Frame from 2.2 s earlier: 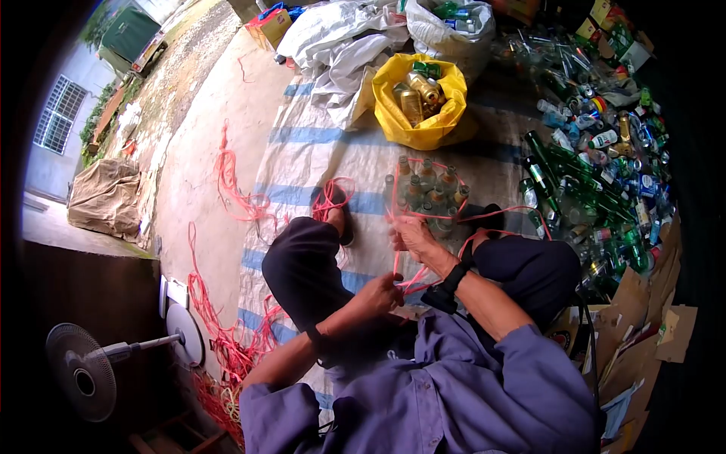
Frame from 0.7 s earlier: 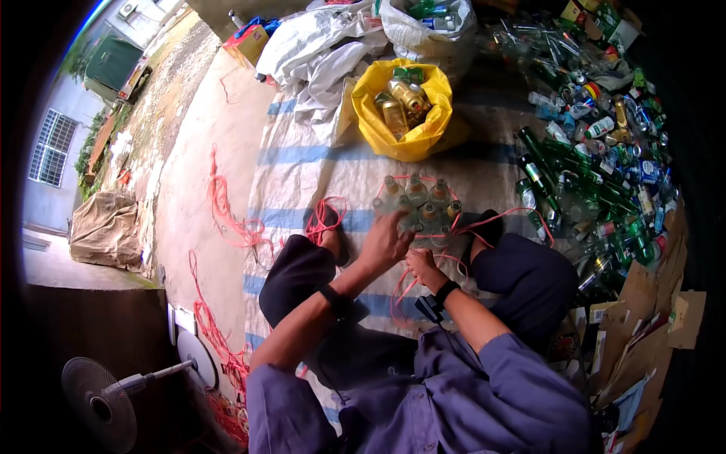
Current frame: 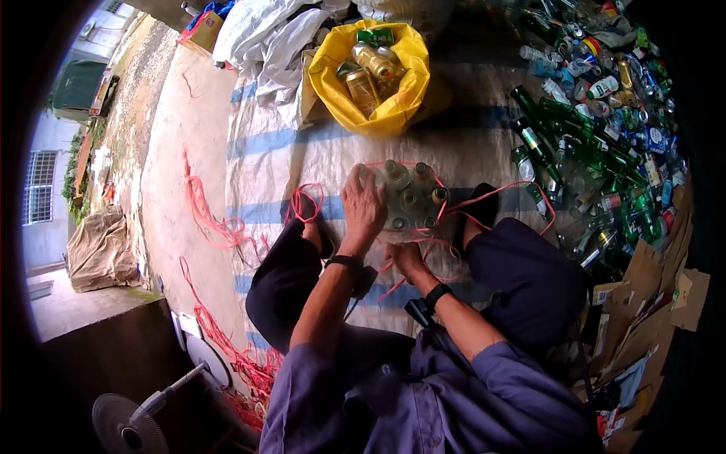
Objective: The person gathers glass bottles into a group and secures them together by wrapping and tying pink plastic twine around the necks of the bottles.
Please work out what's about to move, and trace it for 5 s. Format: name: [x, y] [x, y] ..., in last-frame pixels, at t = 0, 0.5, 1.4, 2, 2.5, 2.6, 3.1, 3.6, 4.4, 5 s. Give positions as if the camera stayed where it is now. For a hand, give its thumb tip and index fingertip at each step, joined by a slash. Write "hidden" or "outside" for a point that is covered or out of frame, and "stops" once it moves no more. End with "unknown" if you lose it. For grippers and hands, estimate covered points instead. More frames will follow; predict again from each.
pink plastic twine: [411, 242] [407, 244] [397, 251] [399, 243] stops
left hand: [383, 185]/[372, 169] [389, 191]/[375, 179] [392, 189]/[374, 182] [389, 185]/[373, 174] [389, 186]/[372, 171] [389, 186]/[372, 171] [389, 186]/[372, 175] [390, 188]/[372, 177] [383, 214]/[376, 177] [378, 223]/[363, 182]
right hand: [385, 244]/[388, 255] [388, 252]/[392, 262] [387, 256]/[391, 267] [386, 252]/[386, 247] [380, 247]/[380, 225] [377, 248]/[377, 225] [363, 266]/[360, 259] [347, 281]/[345, 275] [372, 262]/[367, 257] [382, 256]/[377, 254]

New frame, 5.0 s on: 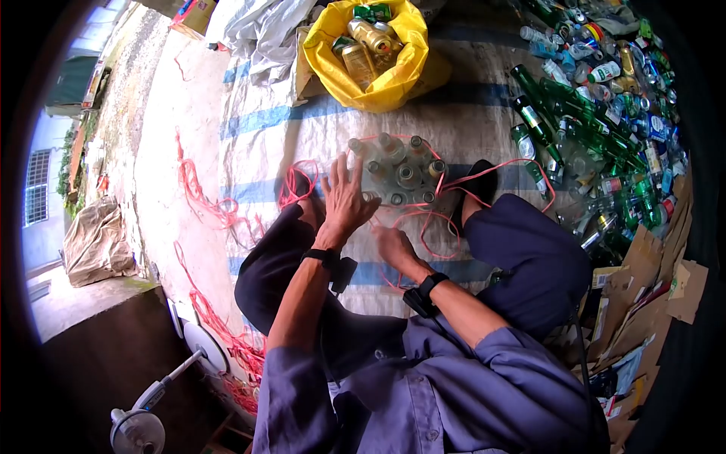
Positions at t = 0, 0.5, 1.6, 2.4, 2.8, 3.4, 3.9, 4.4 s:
pink plastic twine: [397, 220] [397, 222] [400, 211] [397, 193] [397, 195] [417, 206] stops
left hand: [375, 196]/[359, 154] [373, 195]/[362, 164] [370, 197]/[361, 177] [378, 190]/[358, 182] [380, 195]/[360, 182] [379, 196]/[361, 182] [376, 196]/[362, 177] [410, 204]/[408, 185]
right hand: [379, 232]/[374, 230] [383, 235]/[377, 234] [403, 209]/[407, 215] [399, 188]/[406, 192] [403, 187]/[409, 190] [415, 208]/[419, 211] [410, 204]/[407, 211] [413, 199]/[410, 204]

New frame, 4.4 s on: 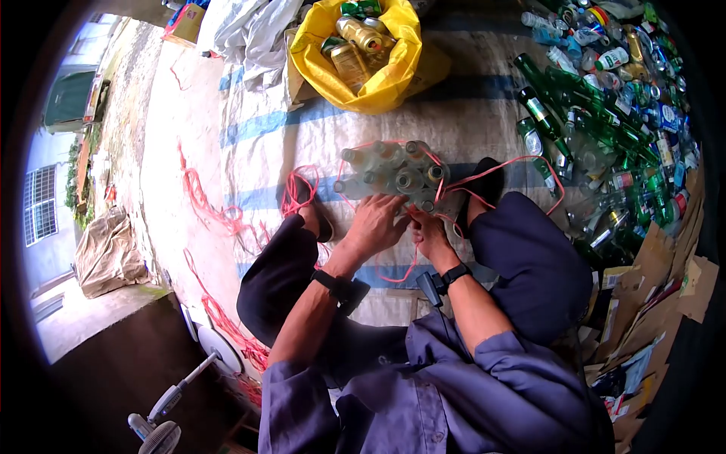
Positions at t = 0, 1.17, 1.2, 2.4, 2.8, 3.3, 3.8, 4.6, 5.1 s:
pink plastic twine: [413, 212] [422, 213] [422, 212] [404, 207] [400, 204] [398, 202] [398, 201] [418, 218] [416, 226]
left hand: [407, 216]/[405, 196] [414, 211]/[416, 197] [415, 211]/[416, 197] [394, 202]/[391, 194] [363, 180]/[368, 180] [358, 171]/[368, 164] [358, 160]/[367, 157] [391, 210]/[383, 166] [399, 208]/[383, 176]
right hand: [413, 206]/[411, 211] [412, 208]/[415, 219] [412, 210]/[412, 218] [405, 207]/[407, 218] [404, 209]/[401, 211] [405, 208]/[405, 216] [408, 208]/[404, 216] [422, 221]/[417, 226] [427, 232]/[424, 243]

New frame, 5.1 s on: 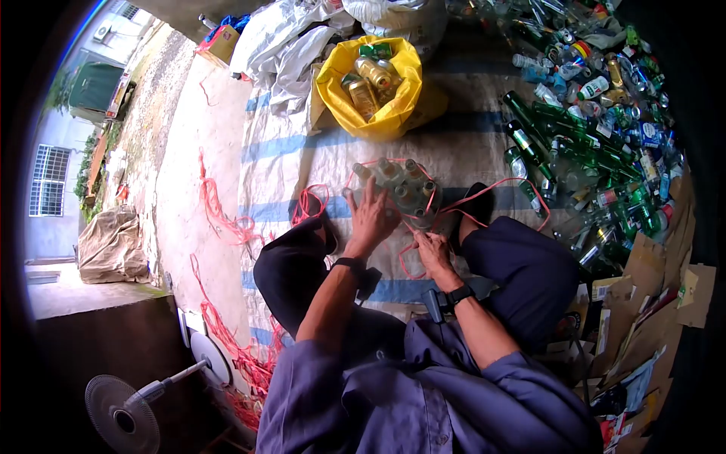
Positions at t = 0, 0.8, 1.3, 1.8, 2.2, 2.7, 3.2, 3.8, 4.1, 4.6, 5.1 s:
pink plastic twine: [411, 228] [416, 237] [416, 239] [418, 243] [407, 238] [406, 237] [400, 220] [406, 218] [409, 219] [414, 219] [419, 218]
left hand: [396, 211]/[385, 184] [393, 211]/[383, 185] [389, 206]/[385, 186] [389, 213]/[380, 184] [409, 239]/[406, 234] [411, 244]/[408, 241] [406, 252]/[404, 249] [383, 226]/[364, 195] [393, 213]/[375, 180] [389, 205]/[376, 180] [393, 215]/[389, 191]
right hand: [419, 233]/[417, 244] [424, 240]/[424, 254] [421, 245]/[424, 257] [424, 246]/[425, 259] [420, 247]/[420, 256] [414, 239]/[419, 241] [403, 220]/[401, 224] [403, 218]/[402, 224] [403, 218]/[403, 227] [410, 217]/[410, 225] [414, 222]/[421, 229]

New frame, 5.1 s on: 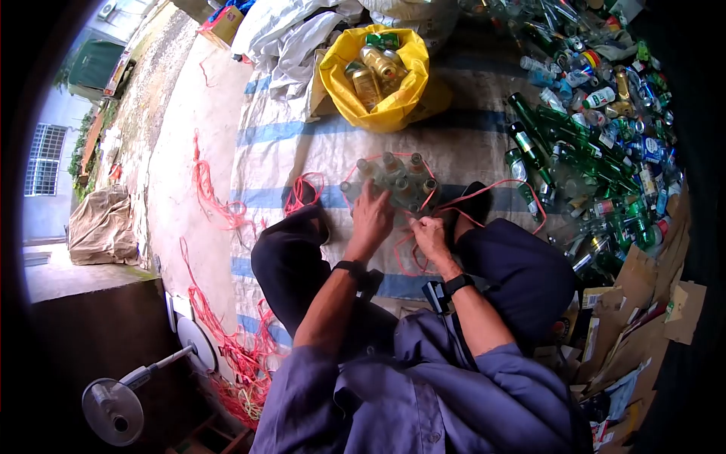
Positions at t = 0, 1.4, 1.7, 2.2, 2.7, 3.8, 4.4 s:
pink plastic twine: [416, 215] [429, 197] [427, 198] [428, 197] [421, 196] [421, 200] [429, 202]
left hand: [390, 209]/[388, 184] [416, 206]/[420, 183] [414, 207]/[422, 179] [415, 202]/[422, 179] [396, 175]/[401, 173] [395, 173]/[399, 172] [422, 202]/[406, 165]
right hand: [412, 218]/[418, 225] [424, 196]/[425, 201] [414, 200]/[419, 205] [418, 194]/[424, 203] [421, 193]/[422, 201] [424, 201]/[426, 207] [427, 204]/[428, 213]

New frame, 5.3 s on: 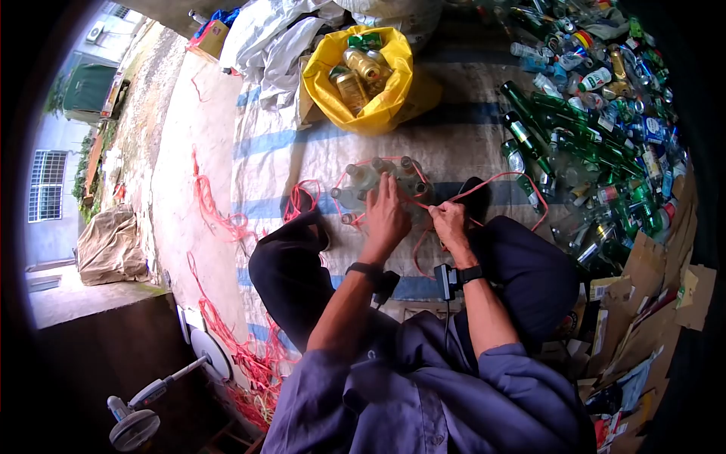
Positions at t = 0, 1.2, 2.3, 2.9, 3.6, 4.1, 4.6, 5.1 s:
pink plastic twine: [424, 205] [425, 204] [417, 177] [418, 175] [413, 178] [410, 177] [415, 178] [423, 176]
right hand: [430, 203]/[436, 212] [431, 202]/[442, 207] [420, 167]/[422, 168] [417, 175]/[424, 179] [420, 174]/[428, 178] [419, 174]/[428, 179] [428, 169]/[436, 179] [428, 177]/[435, 184]

